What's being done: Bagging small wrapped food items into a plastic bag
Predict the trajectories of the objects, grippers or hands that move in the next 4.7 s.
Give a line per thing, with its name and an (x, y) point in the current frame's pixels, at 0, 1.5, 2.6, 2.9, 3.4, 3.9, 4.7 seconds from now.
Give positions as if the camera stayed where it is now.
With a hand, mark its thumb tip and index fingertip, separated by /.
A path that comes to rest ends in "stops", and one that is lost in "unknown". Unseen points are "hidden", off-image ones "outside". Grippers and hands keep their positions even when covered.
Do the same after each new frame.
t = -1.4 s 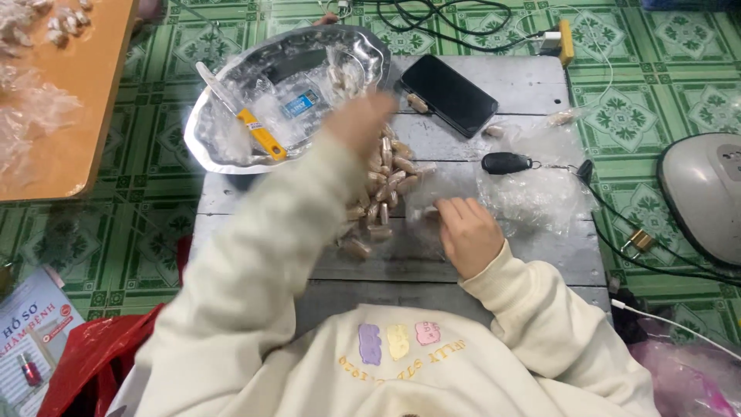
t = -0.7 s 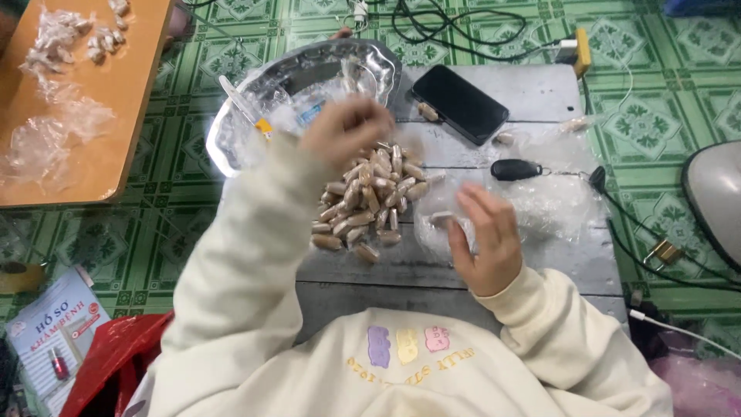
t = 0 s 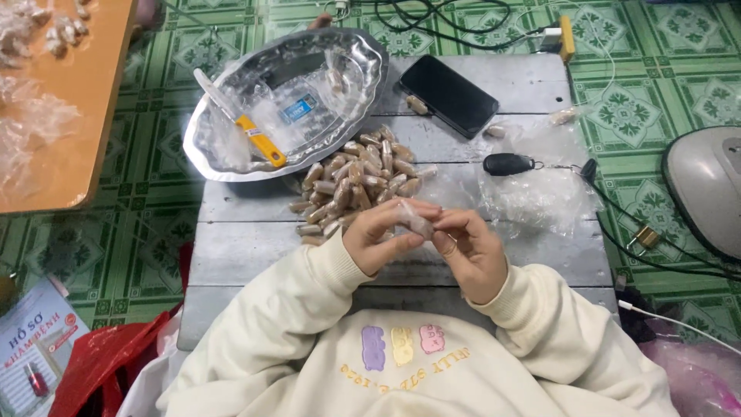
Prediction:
small clear plastic wrapper: (417, 220) (437, 221) (427, 214) (427, 220) (441, 216) (439, 218) (431, 219)
left hand: (424, 239)/(433, 220) (410, 226)/(411, 213) (406, 223)/(415, 205) (412, 234)/(413, 188) (425, 215)/(426, 213) (415, 203)/(417, 198) (384, 149)/(398, 137)
right hand: (440, 232)/(439, 227) (458, 221)/(461, 194) (439, 225)/(442, 205) (440, 223)/(442, 206) (463, 212)/(462, 178) (443, 227)/(447, 191) (433, 228)/(423, 203)

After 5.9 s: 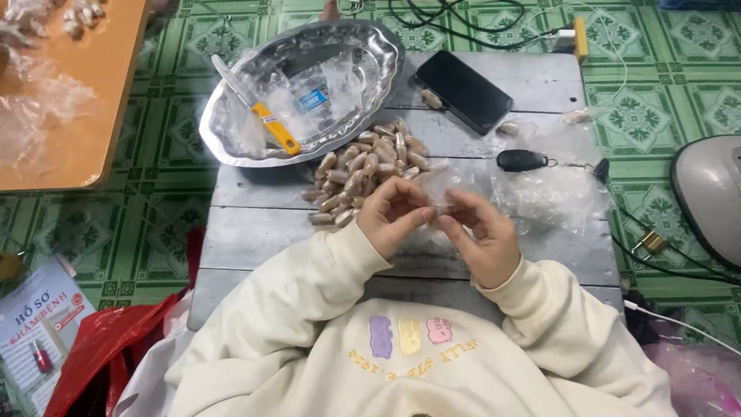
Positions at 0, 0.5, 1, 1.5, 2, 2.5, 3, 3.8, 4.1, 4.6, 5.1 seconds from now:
left hand: (432, 212)/(425, 195) (427, 212)/(413, 187) (431, 217)/(421, 205) (426, 217)/(420, 176) (429, 212)/(426, 179) (393, 172)/(376, 164) (422, 215)/(431, 191) (410, 200)/(408, 197) (407, 200)/(417, 196) (425, 226)/(419, 169) (420, 223)/(416, 166)
right hand: (446, 221)/(453, 196) (439, 218)/(443, 205) (438, 225)/(454, 205) (448, 216)/(463, 212) (444, 217)/(457, 218) (456, 215)/(455, 222) (451, 228)/(442, 210) (454, 223)/(454, 194) (451, 226)/(456, 193) (458, 221)/(468, 185) (474, 217)/(484, 180)

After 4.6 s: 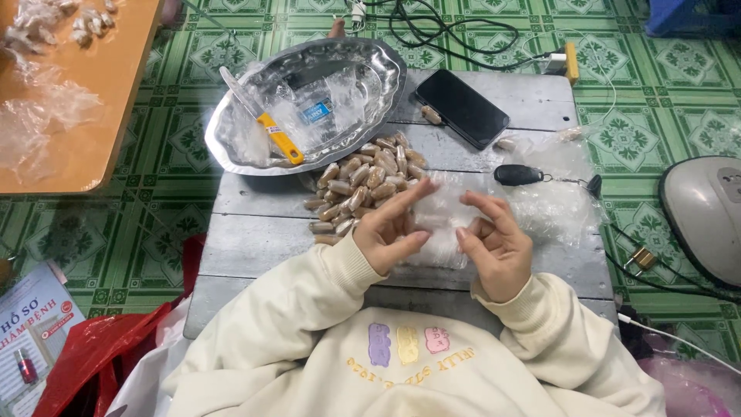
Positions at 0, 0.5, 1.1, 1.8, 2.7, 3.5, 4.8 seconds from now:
left hand: (428, 235)/(423, 180) (424, 232)/(420, 177) (422, 233)/(415, 171) (422, 238)/(423, 178) (414, 230)/(414, 168) (429, 253)/(433, 236) (449, 271)/(444, 239)
right hand: (459, 231)/(470, 197) (475, 227)/(485, 192) (474, 233)/(480, 187) (466, 237)/(470, 187) (485, 239)/(487, 180) (470, 237)/(459, 194) (454, 231)/(442, 214)

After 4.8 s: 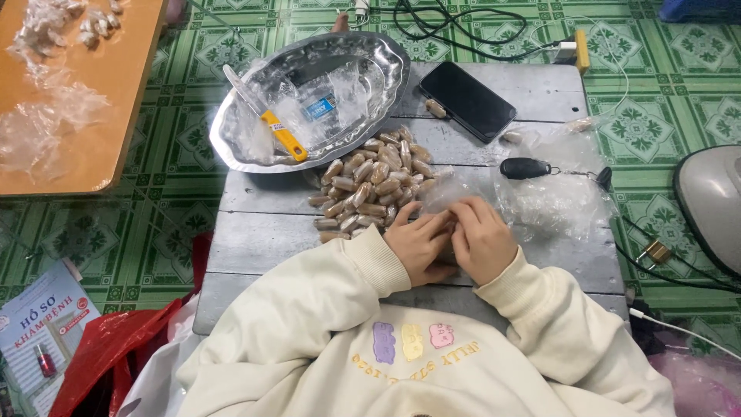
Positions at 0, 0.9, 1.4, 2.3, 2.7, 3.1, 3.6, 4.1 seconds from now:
left hand: (455, 266)/(448, 234) (450, 257)/(447, 230) (458, 206)/(463, 188) (450, 224)/(453, 211) (450, 241)/(445, 226) (432, 223)/(429, 203) (401, 191)/(391, 170) (439, 225)/(444, 210)
right hand: (459, 226)/(447, 209) (459, 223)/(455, 210) (462, 225)/(457, 210) (459, 229)/(454, 215) (457, 224)/(454, 208) (458, 224)/(452, 204) (424, 262)/(443, 211) (460, 239)/(443, 227)

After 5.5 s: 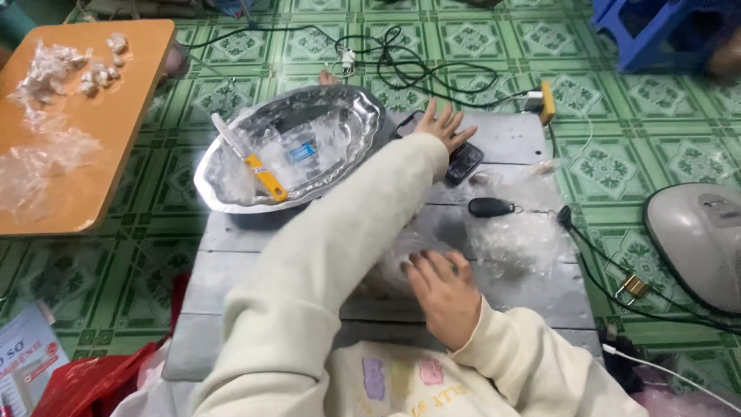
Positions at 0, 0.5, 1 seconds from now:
black smartphone: (446, 151) (445, 144) (437, 195)
left hand: (440, 172)/(477, 125) (445, 163)/(469, 130) (424, 209)/(495, 208)
right hand: (429, 293)/(406, 263) (414, 290)/(416, 279) (514, 222)/(453, 194)

